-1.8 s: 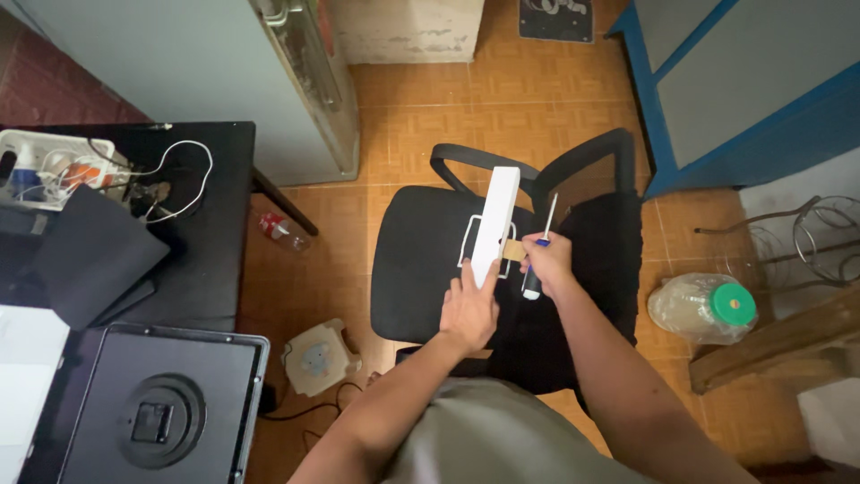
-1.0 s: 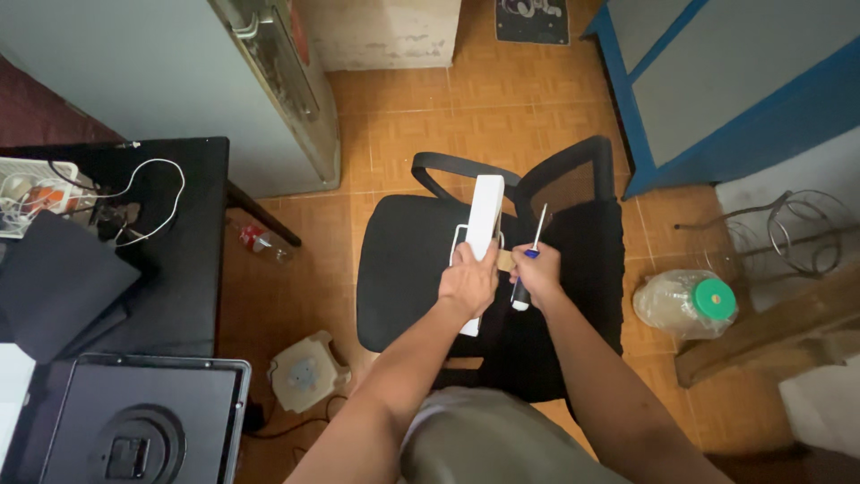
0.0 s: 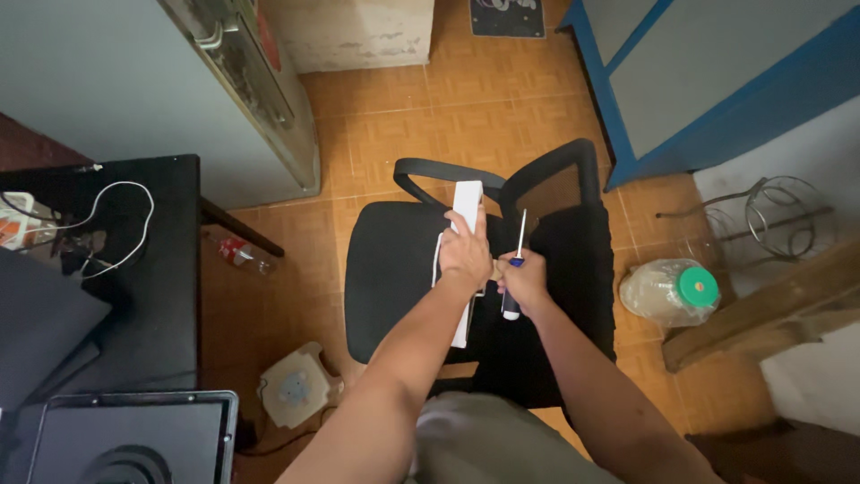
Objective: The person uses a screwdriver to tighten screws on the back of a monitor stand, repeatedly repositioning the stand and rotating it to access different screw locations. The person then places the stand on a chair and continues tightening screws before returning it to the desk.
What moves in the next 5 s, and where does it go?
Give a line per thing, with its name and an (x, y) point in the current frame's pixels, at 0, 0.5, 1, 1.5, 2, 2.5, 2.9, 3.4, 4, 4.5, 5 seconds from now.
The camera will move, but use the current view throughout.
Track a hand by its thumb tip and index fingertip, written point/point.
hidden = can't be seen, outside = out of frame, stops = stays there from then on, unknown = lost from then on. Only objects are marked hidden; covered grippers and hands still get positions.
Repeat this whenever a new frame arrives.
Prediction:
white printed cardboard box: (461, 262) (465, 265) (466, 267) (469, 265) (458, 262) (457, 247) (454, 242) (460, 243) (462, 256) (453, 266) (444, 309)
blue and black screwdriver: (516, 265) (517, 267) (517, 265) (518, 266) (497, 266) (495, 261) (489, 259) (495, 262) (506, 273) (467, 273) (342, 327)
left hand: (486, 246)/(477, 201) (498, 242)/(478, 204) (490, 244)/(477, 205) (483, 277)/(454, 238) (477, 282)/(435, 246) (475, 273)/(440, 240) (473, 268)/(435, 240) (481, 287)/(440, 248) (497, 304)/(463, 268) (450, 319)/(433, 290) (288, 387)/(285, 379)
right hand: (499, 264)/(500, 262) (501, 265)/(501, 263) (500, 263)/(501, 261) (501, 260)/(500, 256) (472, 257)/(475, 253) (476, 249)/(478, 242) (471, 254)/(471, 240) (469, 250)/(471, 249) (486, 263)/(490, 252) (448, 271)/(452, 264) (324, 332)/(324, 326)

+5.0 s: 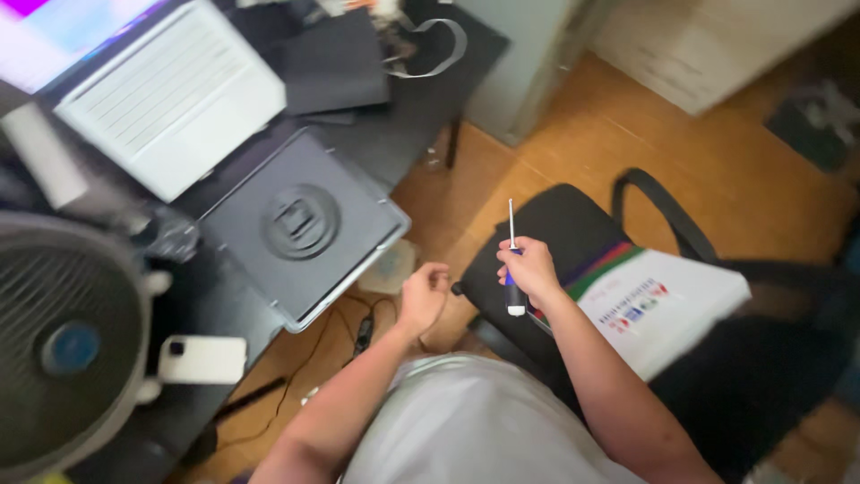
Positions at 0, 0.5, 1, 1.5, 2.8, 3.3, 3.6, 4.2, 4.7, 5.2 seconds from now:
blue and black screwdriver: (515, 259) (439, 224) (370, 198) (368, 192) (183, 285) (170, 300) (177, 292) (170, 290) (148, 299) (141, 291)
square black stand base (clock-like panel): (301, 226) (323, 223) (289, 241) (283, 251) (235, 287) (213, 301) (208, 306) (196, 316) stops
left hand: (445, 273)/(445, 267) (308, 295)/(291, 293) (282, 294)/(258, 314) (280, 305)/(261, 326) (250, 319)/(241, 318) (202, 298)/(186, 288) (202, 291)/(199, 284) (202, 295)/(194, 284) (183, 294)/(162, 282) (176, 285)/(154, 291)
right hand: (500, 253)/(500, 249) (420, 225)/(420, 215) (362, 206)/(367, 195) (361, 204)/(365, 194) (192, 288)/(180, 283) (175, 289)/(171, 283) (175, 302)/(164, 291) (140, 312)/(129, 284) (144, 308)/(124, 306) (120, 315)/(109, 271)

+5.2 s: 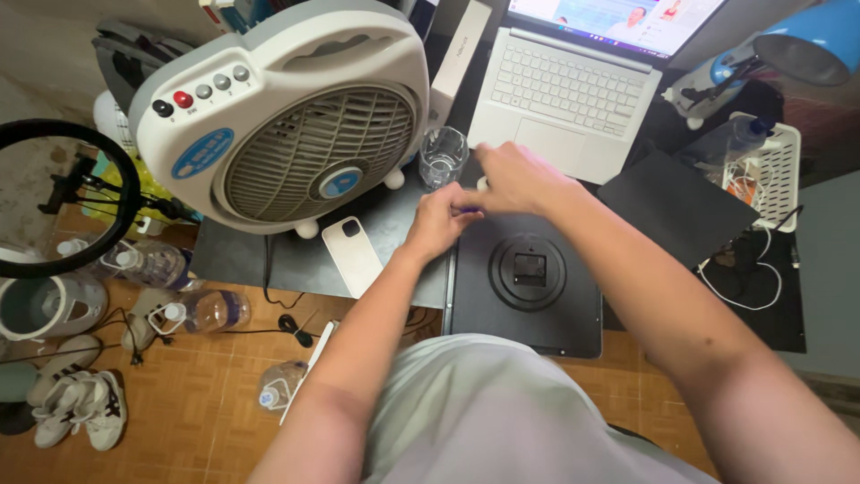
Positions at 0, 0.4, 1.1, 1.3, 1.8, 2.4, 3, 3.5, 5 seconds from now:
blue and black screwdriver: (474, 196) (460, 203) (466, 197) (476, 199) (466, 195) (465, 196) (471, 187) (471, 195) (478, 263)
left hand: (480, 214)/(465, 200) (473, 216)/(465, 189) (477, 215)/(468, 185) (472, 212)/(475, 188) (474, 212)/(465, 185) (476, 210)/(471, 185) (476, 212)/(463, 187) (475, 211)/(461, 189) (420, 234)/(423, 232)
right hand: (463, 199)/(493, 172) (477, 206)/(461, 195) (479, 197)/(465, 174) (507, 202)/(472, 199) (486, 197)/(457, 184) (475, 210)/(451, 186) (460, 194)/(470, 172) (464, 189)/(471, 179) (486, 254)/(483, 239)

